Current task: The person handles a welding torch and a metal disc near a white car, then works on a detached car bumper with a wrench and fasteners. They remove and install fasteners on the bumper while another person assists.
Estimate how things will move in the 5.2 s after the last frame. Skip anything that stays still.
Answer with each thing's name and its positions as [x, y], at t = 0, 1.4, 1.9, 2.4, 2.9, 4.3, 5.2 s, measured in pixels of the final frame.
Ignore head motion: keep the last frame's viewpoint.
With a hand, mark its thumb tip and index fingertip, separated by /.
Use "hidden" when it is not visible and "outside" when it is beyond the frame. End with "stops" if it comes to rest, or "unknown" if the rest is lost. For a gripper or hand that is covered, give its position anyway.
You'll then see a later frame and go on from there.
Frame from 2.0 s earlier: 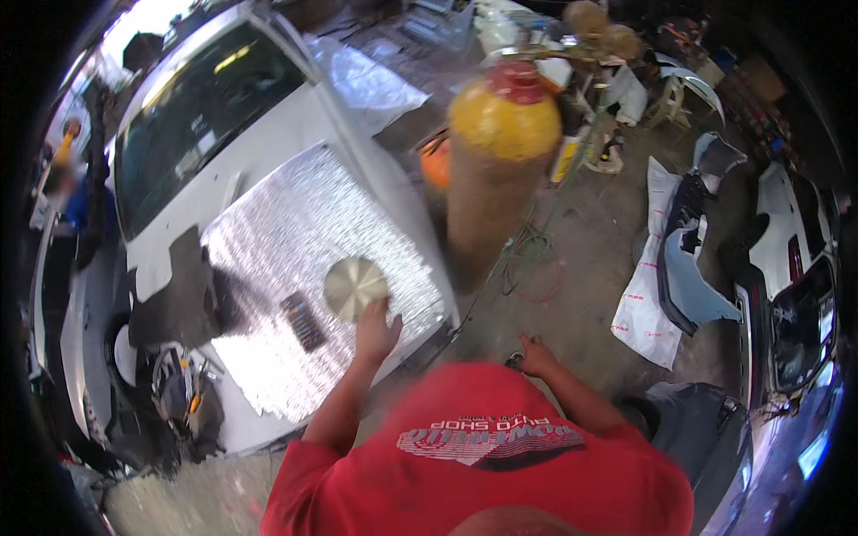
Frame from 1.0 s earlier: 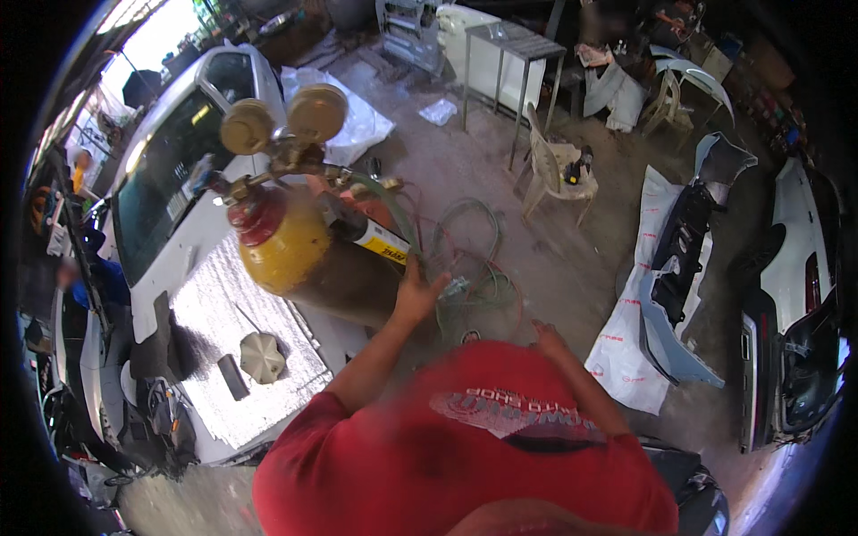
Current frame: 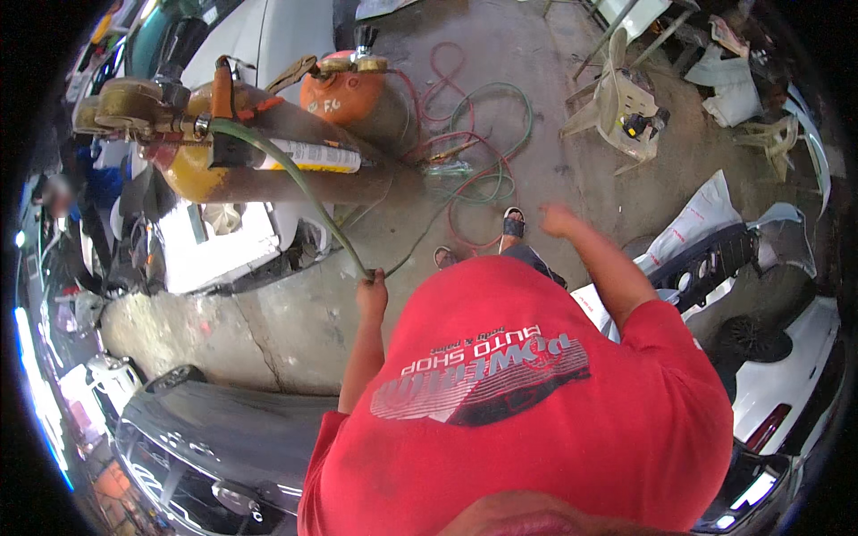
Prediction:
brass welding torch: hidden hidden [461, 127] [484, 127] [524, 129] [501, 177] [591, 76]
green gas hose: [463, 181] [501, 142] [497, 131] [499, 79] [470, 120] [593, 235] [593, 235]
red gas hose: [453, 141] [468, 138] [455, 147] [484, 123] [461, 100] [446, 90] [446, 90]
left hand: [379, 271]/[376, 276] [441, 152]/[440, 141] [491, 162]/[488, 164] [560, 159]/[555, 161] [519, 181]/[513, 161] [537, 186]/[527, 168] outside
right hand: [544, 227]/[541, 212] [571, 211]/[575, 191] [568, 201]/[570, 182] [501, 130]/[511, 144] [542, 121]/[542, 123] [685, 199]/[604, 143] [590, 159]/[587, 127]

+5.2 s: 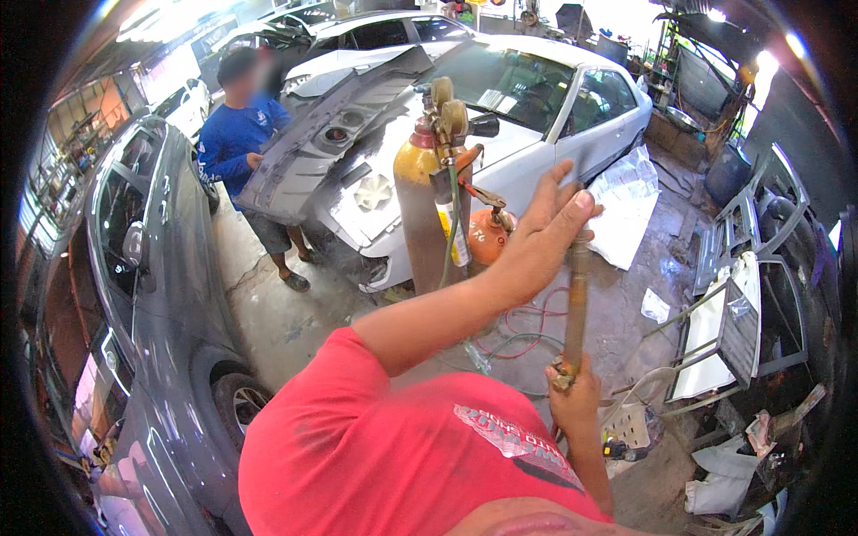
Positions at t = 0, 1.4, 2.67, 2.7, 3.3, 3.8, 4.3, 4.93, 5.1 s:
round metal disc: [373, 192] [373, 192] [373, 192] [373, 192] [373, 192] [364, 184] [366, 296] [557, 266] [600, 250]
brass welding torch: [576, 301] [559, 325] [548, 394] [543, 392] [479, 394] [478, 399] [575, 375] [691, 326] [704, 304]
green gas hose: [516, 342] [516, 342] [484, 353] [479, 351] [560, 346] stops
left hand: [585, 201]/[568, 165] [599, 247]/[605, 244] [385, 278]/[386, 279] [380, 270]/[381, 271] [360, 210]/[364, 216] [353, 192]/[349, 195] [330, 301]/[325, 298] [526, 281]/[522, 276] [581, 262]/[576, 259]
right hand: [549, 371]/[565, 356] [523, 388]/[541, 371] [523, 409]/[527, 411] [519, 410]/[522, 412] [455, 435]/[456, 435] [445, 415]/[453, 418] [551, 404]/[556, 403] [675, 355]/[670, 349] [690, 333]/[683, 327]

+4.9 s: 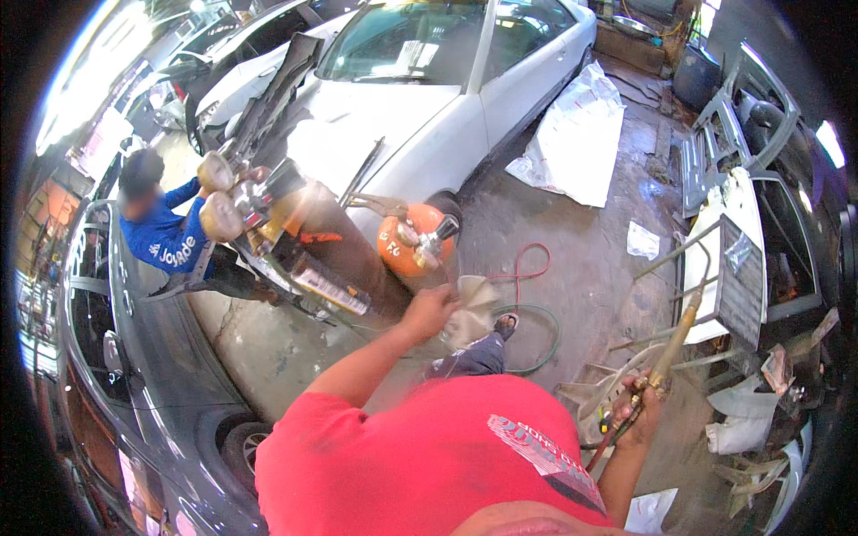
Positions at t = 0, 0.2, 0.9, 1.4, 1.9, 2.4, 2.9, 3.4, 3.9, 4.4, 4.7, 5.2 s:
round metal disc: [469, 311] [534, 269] [616, 150] [724, 195] [751, 268] [731, 236] [703, 237] [659, 230] [650, 181] [591, 133] [532, 102] [441, 85]
brass welding torch: [674, 343] [694, 303] [704, 221] [732, 277] [735, 314] [716, 277] [674, 282] [625, 271] [610, 210] [545, 141] [494, 110] [431, 98]
clear plastic packet with green strip: [740, 251] [740, 251] [740, 251] [740, 251] [740, 251] [740, 251] [723, 270] [726, 283] [710, 292] [649, 273] [574, 208] [391, 125]
left hand: [456, 304]/[452, 296] [522, 263]/[517, 257] [600, 158]/[598, 161] [698, 183]/[696, 184] [738, 266]/[736, 267] [721, 254]/[729, 268] [722, 266]/[727, 266] [721, 277]/[731, 279] [711, 289]/[715, 297] [658, 284]/[654, 297] [588, 236]/[576, 247] [401, 161]/[386, 163]
right hand: [650, 388]/[646, 372] [674, 349]/[666, 335] [691, 244]/[684, 249] [709, 284]/[709, 288] [717, 288]/[715, 295] [701, 245]/[699, 258] [666, 245]/[660, 260] [627, 236]/[623, 243] [623, 190]/[617, 198] [571, 145]/[566, 150] [521, 117]/[519, 123] [455, 101]/[454, 110]

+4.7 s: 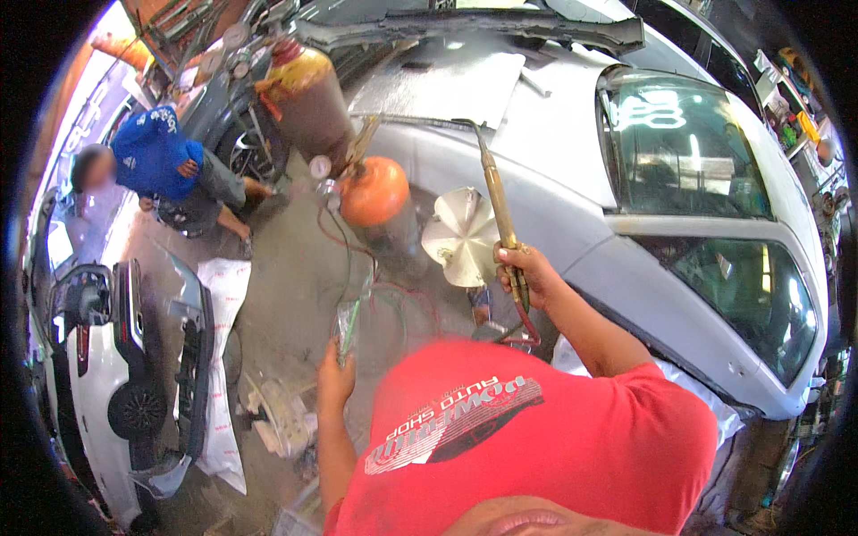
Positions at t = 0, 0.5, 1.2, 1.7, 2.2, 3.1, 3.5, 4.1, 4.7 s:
round metal disc: [464, 237] [528, 142] [502, 118] [361, 147] [296, 494] outside stops
brass welding torch: [500, 208] [550, 146] [527, 125] [436, 93] [337, 211] [299, 343] [260, 360] [271, 370] [262, 326]
clear plastic packet with green strip: [350, 326] [467, 109] [488, 83] stops
rusty locking pliers: [361, 142] [361, 142] [361, 142] [361, 142] [361, 142] [361, 142] [361, 142] [361, 142] [361, 162]
left hand: [351, 357]/[339, 340] [446, 140]/[445, 128] [473, 122]/[490, 140] [349, 179]/[348, 178] [330, 498]/[319, 506] [312, 513]/[302, 521] [265, 508]/[249, 512] [222, 388]/[232, 376] [209, 338]/[219, 329]
right hand: [500, 252]/[500, 255] [548, 173]/[543, 179] [526, 154]/[522, 162] [464, 133]/[454, 143] [400, 230]/[391, 230] [356, 372]/[353, 362] [326, 383]/[315, 368] [367, 169]/[366, 165] [358, 127]/[356, 133]

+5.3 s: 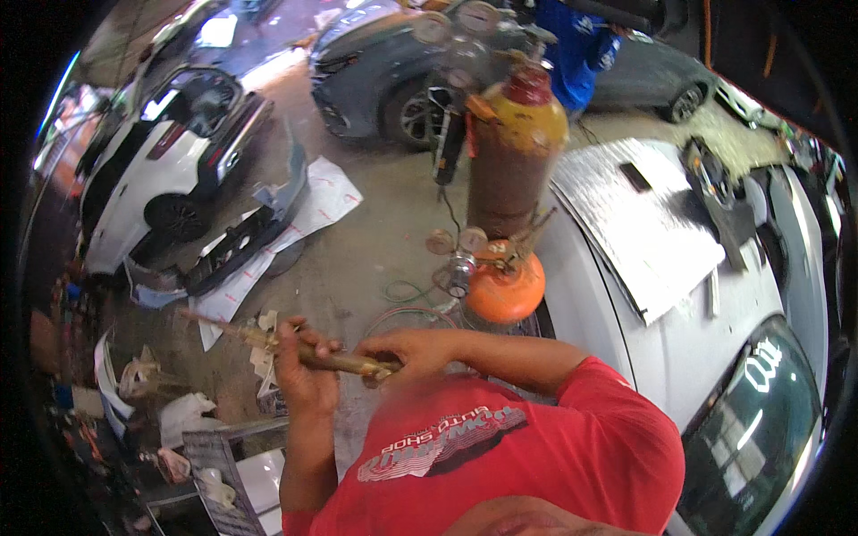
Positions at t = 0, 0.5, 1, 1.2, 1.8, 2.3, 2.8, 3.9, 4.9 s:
round metal disc: [217, 488] [217, 488] [217, 488] [219, 492] [321, 510] [543, 417] [625, 310] [652, 291] [660, 294]
brass welding torch: [319, 356] [249, 441] [221, 497] [216, 508] outside [705, 526] [704, 464] [702, 416] [704, 396]
left hand: [277, 331]/[294, 321] [204, 437]/[199, 433] [240, 506]/[241, 517] [234, 495]/[239, 497] [289, 481]/[292, 468] [485, 400]/[487, 381] [600, 287]/[600, 287] [637, 273]/[628, 271] [662, 287]/[666, 267]
right hand: [391, 388]/[366, 357] [363, 421]/[336, 384] [334, 465]/[326, 434] [335, 484]/[321, 449] [436, 497]/[429, 475] [635, 507]/[629, 480] [659, 501]/[675, 466] [669, 444]/[666, 433] [669, 424]/[670, 419]

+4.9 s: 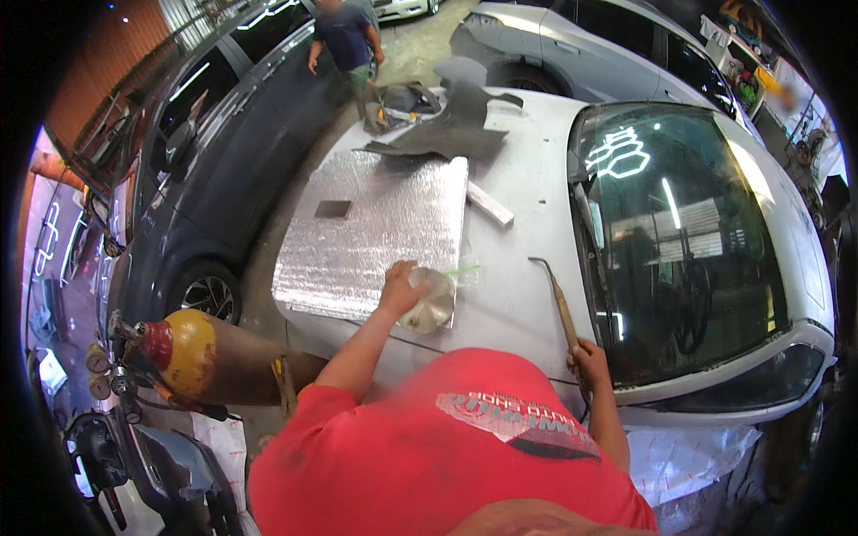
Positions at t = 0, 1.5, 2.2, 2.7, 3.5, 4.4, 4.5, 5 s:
brass welding torch: [566, 319] [554, 309] [556, 282] [547, 307] [473, 429] [529, 360] [533, 352] [535, 352]
left hand: [426, 285]/[414, 263] [380, 401]/[373, 380] [401, 500]/[384, 486] [395, 526]/[378, 513] outside [290, 467]/[305, 465] [303, 461]/[306, 464] [306, 457]/[294, 458]
right hand: [574, 350]/[573, 341] [564, 339]/[574, 328] [545, 301]/[564, 283] [538, 318]/[560, 284] [332, 468]/[324, 440] [540, 368]/[569, 347] [541, 369]/[567, 346] [541, 368]/[560, 343]

